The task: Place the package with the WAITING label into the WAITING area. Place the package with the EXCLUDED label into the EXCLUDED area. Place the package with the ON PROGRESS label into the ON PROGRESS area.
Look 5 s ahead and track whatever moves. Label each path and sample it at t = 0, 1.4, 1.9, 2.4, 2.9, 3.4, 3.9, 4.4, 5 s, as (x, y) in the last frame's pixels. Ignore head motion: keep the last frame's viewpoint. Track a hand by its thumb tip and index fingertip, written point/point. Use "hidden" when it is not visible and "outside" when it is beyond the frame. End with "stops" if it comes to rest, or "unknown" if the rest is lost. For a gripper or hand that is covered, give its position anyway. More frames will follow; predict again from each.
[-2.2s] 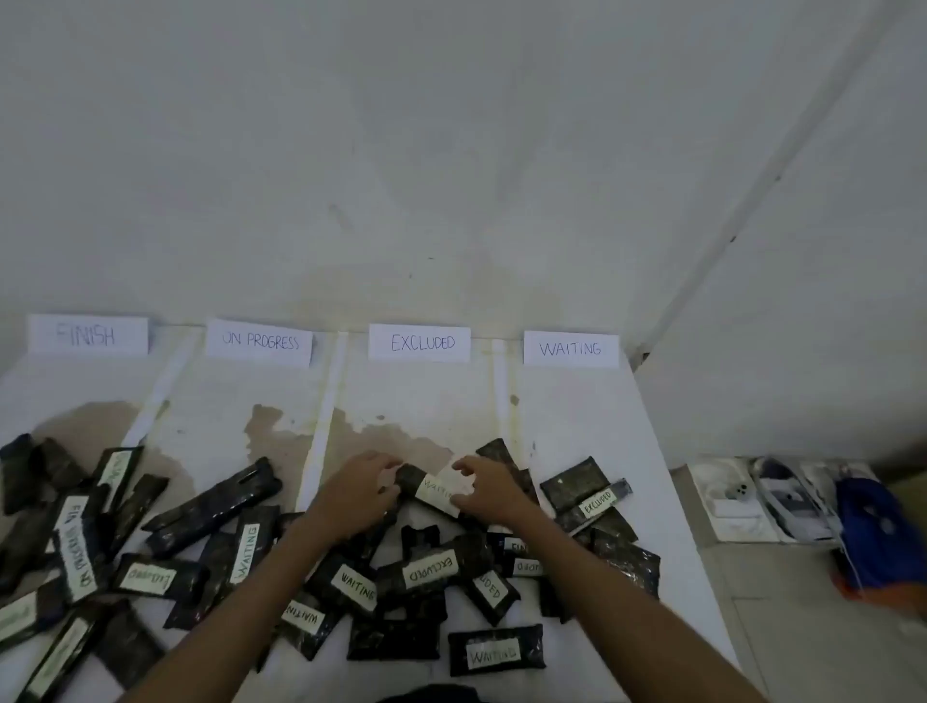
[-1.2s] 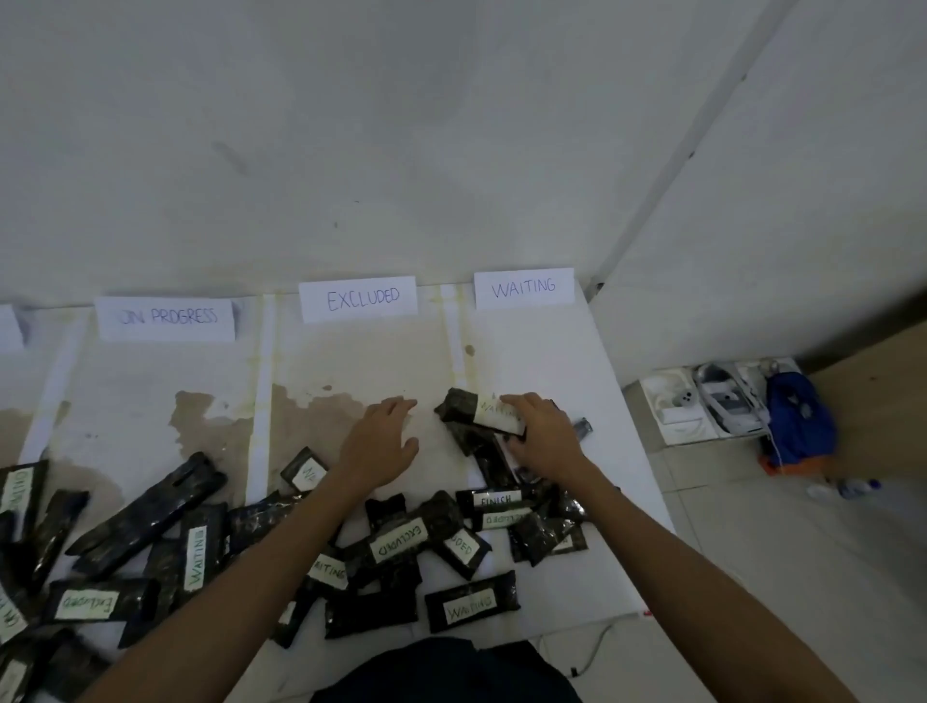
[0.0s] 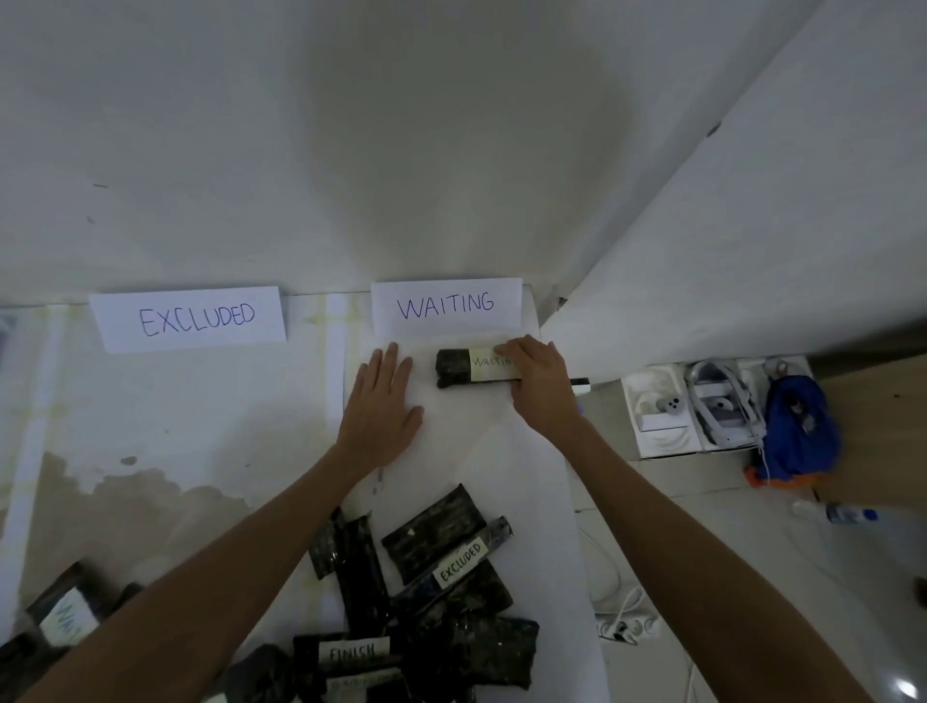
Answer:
thin black EXCLUDED package: (456, 565) (403, 557) (243, 423) (279, 376) (269, 376) stops
small black ON PROGRESS package: (327, 544) (327, 544) (310, 527) (310, 516) (324, 495) (246, 559) outside outside outside
left hand: (418, 407)/(403, 365) (369, 592)/(376, 546) (198, 444)/(210, 418) (249, 390)/(256, 364) (241, 451)/(250, 408) (216, 596)/(226, 530) outside outside outside
right hand: (524, 387)/(502, 356) (444, 584)/(417, 548) (310, 548)/(314, 497) (295, 554)/(302, 503) (326, 496)/(316, 468) (231, 558)/(233, 520) (43, 565)/(58, 545) (38, 601)/(51, 565) (33, 650)/(74, 576)

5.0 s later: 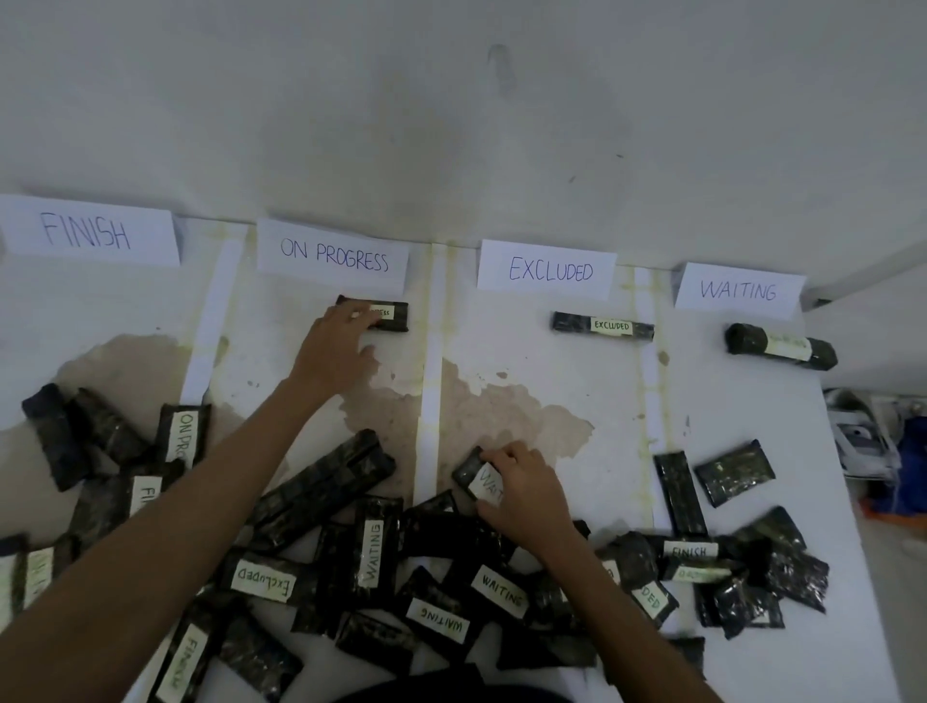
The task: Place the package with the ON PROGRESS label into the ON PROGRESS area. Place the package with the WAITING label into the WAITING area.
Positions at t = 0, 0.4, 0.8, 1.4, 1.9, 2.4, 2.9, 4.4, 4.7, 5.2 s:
short black WAITING package: (484, 478) (504, 467) (636, 452) (691, 382) (673, 337) (700, 337) stops
flat black ON PROGRESS package: (679, 494) (679, 494) (679, 494) (679, 494) (679, 494) (679, 494) (670, 480) (571, 507) (424, 487) (280, 366)
left hand: (366, 348)/(374, 313) (430, 452)/(438, 420) (556, 456)/(563, 417) (642, 420)/(645, 386) (621, 386)/(620, 353) (622, 411)/(619, 381) (633, 496)/(629, 459) (560, 535)/(560, 481) (412, 526)/(408, 466) (257, 402)/(265, 352)
right hand: (475, 500)/(484, 453) (508, 492)/(505, 441) (653, 485)/(640, 435) (709, 401)/(698, 369) (699, 364)/(685, 338) (699, 373)/(685, 351) (661, 504)/(671, 462) (602, 456)/(587, 458) (492, 474)/(482, 463) (387, 469)/(374, 455)

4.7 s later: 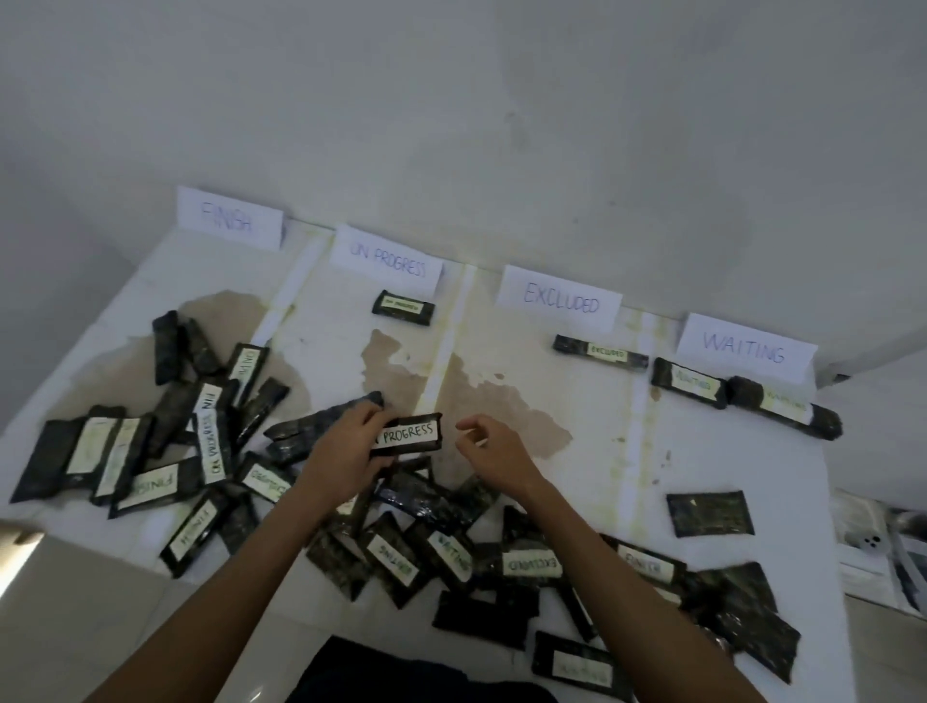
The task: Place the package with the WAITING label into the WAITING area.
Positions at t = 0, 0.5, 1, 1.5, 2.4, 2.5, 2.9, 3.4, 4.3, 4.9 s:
flat black ON PROGRESS package: (403, 433) (325, 328) (350, 292) stops
large black WAITING package: (311, 429) (311, 429) (332, 440) (333, 429) (379, 415) (387, 414) (444, 402) (648, 449) (786, 457) (795, 457)
left hand: (386, 462)/(394, 413) (301, 351)/(316, 315) (328, 308)/(347, 278) (323, 333)/(334, 323) (372, 419)/(369, 398) (383, 411)/(381, 397) (440, 410)/(439, 402) (578, 437)/(576, 400) (703, 459)/(704, 435) (688, 543)/(709, 511)
right hand: (459, 435)/(455, 428) (380, 417)/(373, 406) (356, 409)/(355, 384) (350, 427)/(347, 400) (383, 384)/(403, 367) (387, 388)/(413, 369) (422, 426)/(459, 377) (657, 486)/(668, 426) (816, 485)/(800, 431) (746, 540)/(730, 497)

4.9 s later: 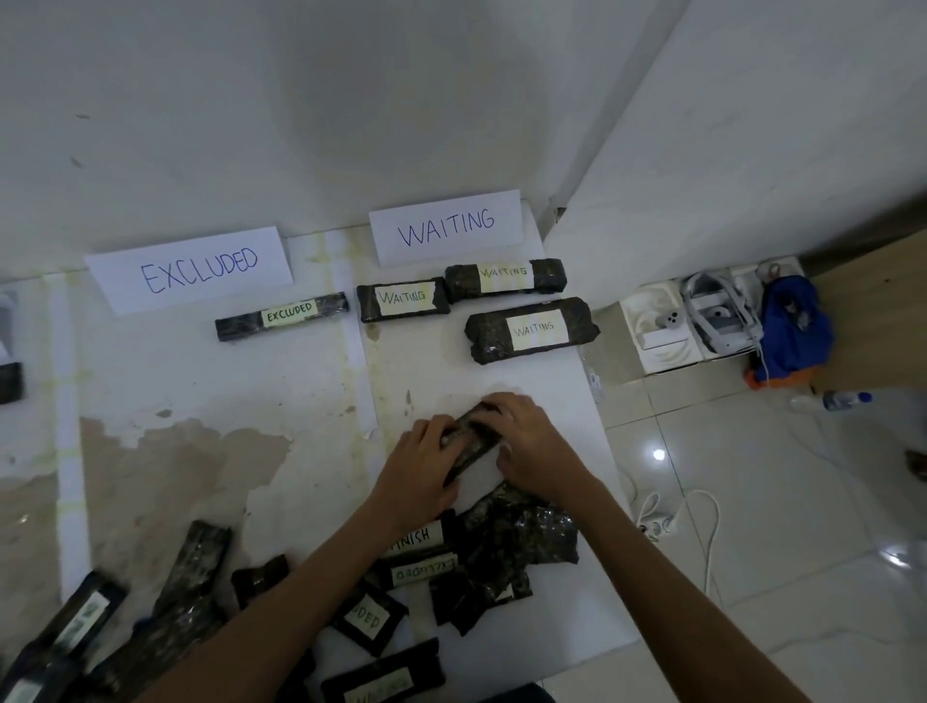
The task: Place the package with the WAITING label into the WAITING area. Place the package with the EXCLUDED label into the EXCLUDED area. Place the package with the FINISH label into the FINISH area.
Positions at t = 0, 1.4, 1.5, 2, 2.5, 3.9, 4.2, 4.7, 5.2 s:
wide black EXCLUDED package: (468, 439) (310, 487) (293, 501) (153, 415) (153, 344) (144, 347) stops
black FINISH package: (196, 562) (196, 562) (196, 562) (196, 562) (196, 562) (69, 589) outside outside outside
left hand: (451, 486)/(465, 437) (280, 483)/(265, 448) (277, 505)/(245, 443) (147, 453)/(134, 396) (149, 380)/(134, 320) (59, 602)/(72, 581) outside outside outside
right hand: (506, 448)/(476, 414) (313, 491)/(313, 452) (299, 498)/(299, 461) (231, 449)/(242, 423) (236, 485)/(216, 476) (23, 569)/(60, 532) outside outside outside

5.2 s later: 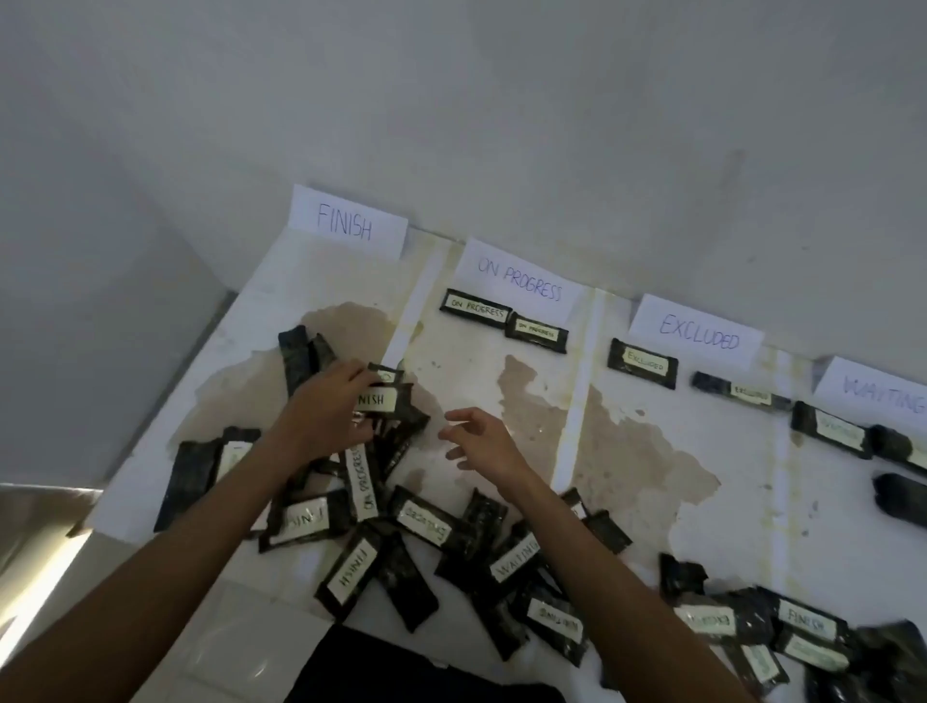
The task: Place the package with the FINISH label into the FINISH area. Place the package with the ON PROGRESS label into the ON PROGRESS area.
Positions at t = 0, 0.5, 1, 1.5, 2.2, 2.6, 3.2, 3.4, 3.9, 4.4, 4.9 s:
black FINISH package: (375, 399) (360, 283) (383, 282) stops
wide black ON PROGRESS package: (384, 375) (384, 375) (378, 384) (380, 378) (521, 372) (524, 374) stops
narrow black EXCLUDED package: (404, 433) (404, 433) (404, 433) (404, 433) (404, 433) (409, 439) (421, 425) (427, 419) (460, 419) (589, 419) (638, 396)
left hand: (365, 429)/(375, 387) (348, 297)/(359, 269) (368, 293)/(381, 264) (349, 352)/(355, 331) (403, 394)/(416, 382) (408, 463)/(401, 426) (396, 398)/(408, 379) (407, 401)/(401, 383) (452, 442)/(465, 391) (564, 433)/(590, 400) (612, 400)/(632, 382)
right hand: (444, 426)/(444, 418) (405, 388)/(402, 381) (361, 384)/(397, 369) (342, 391)/(405, 357) (518, 385)/(519, 347) (510, 388)/(528, 348) (418, 447)/(430, 414) (421, 445)/(438, 415) (451, 435)/(456, 439) (601, 478)/(600, 466) (660, 512)/(655, 503)

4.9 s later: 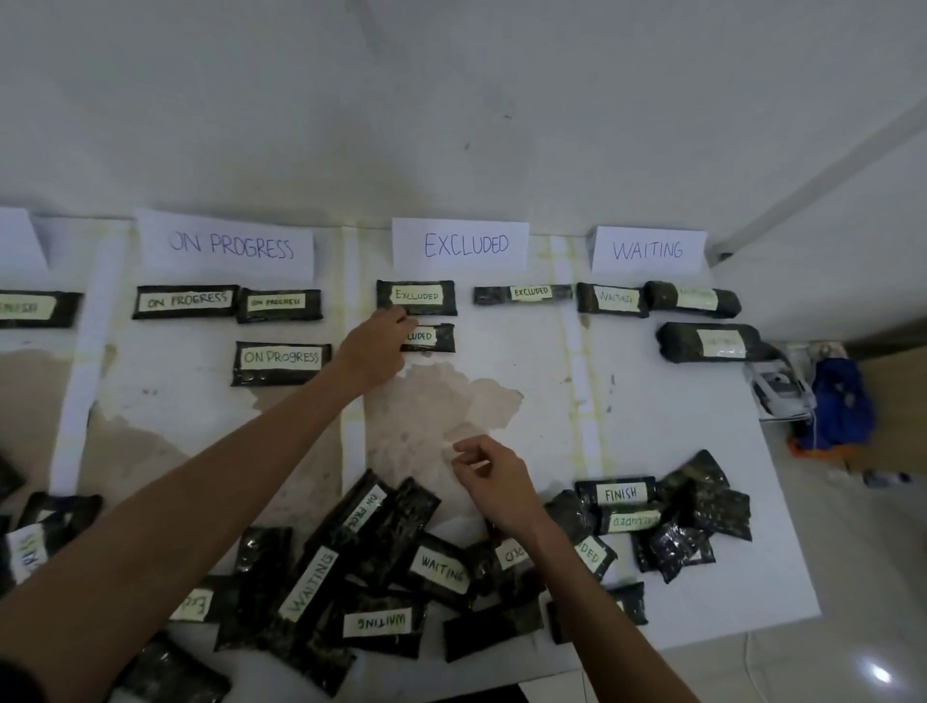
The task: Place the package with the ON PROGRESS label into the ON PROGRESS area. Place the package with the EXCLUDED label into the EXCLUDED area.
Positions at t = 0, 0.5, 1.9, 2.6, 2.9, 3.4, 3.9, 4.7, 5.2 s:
slim black ON PROGRESS package: (361, 509) (364, 510) (172, 380) (161, 363) stops
black ON PROGRESS package with large label: (28, 554) (28, 554) (28, 554) outside outside (236, 442) (285, 390) (261, 392) (261, 392)
black package with lowercase Excluded label: (198, 602) (198, 602) (198, 602) (198, 602) (198, 602) (198, 602) (198, 602) (176, 593) (242, 514)
left hand: (391, 353)/(410, 324) (370, 466)/(371, 436) (45, 466)/(55, 445) (75, 568)/(27, 510) (81, 583)/(25, 509) (228, 457)/(251, 400) (252, 409)/(278, 367) (144, 545)/(154, 517) (212, 569)/(203, 505)
right hand: (458, 459)/(453, 450) (425, 470)/(417, 456) (192, 411)/(179, 363) (173, 407)/(163, 359) (212, 497)/(211, 458) (306, 464)/(306, 431) (323, 409)/(312, 386) (162, 623)/(165, 557) (229, 521)/(251, 496)

